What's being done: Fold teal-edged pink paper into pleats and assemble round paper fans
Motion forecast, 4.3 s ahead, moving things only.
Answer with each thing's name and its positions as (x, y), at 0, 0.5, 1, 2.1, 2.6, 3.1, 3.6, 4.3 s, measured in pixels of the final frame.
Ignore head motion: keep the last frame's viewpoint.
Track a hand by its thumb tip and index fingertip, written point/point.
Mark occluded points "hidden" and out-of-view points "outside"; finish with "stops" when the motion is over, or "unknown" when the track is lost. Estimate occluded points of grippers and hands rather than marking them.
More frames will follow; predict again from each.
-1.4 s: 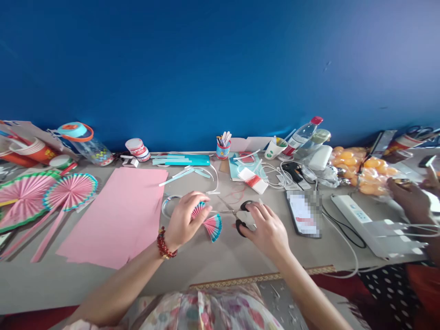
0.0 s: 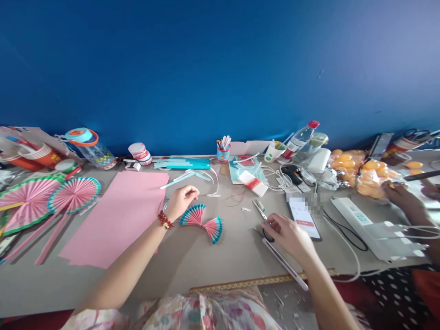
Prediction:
thin white tape roll: (175, 209) (175, 209) (172, 211) (204, 199) (211, 205) (208, 207) (203, 202) (202, 207)
left hand: (197, 192)/(198, 196) (181, 194)/(182, 199) (162, 190)/(161, 201) (175, 197)/(173, 202) (177, 199)/(176, 206) (199, 218)/(203, 215) (197, 222)/(206, 216) (202, 224)/(208, 219)
right hand: (263, 225)/(268, 227) (218, 215)/(219, 218) (181, 201)/(184, 199) (213, 190)/(218, 193) (219, 195)/(223, 198) (215, 195)/(218, 200) (211, 220)/(210, 214) (214, 218)/(215, 220)

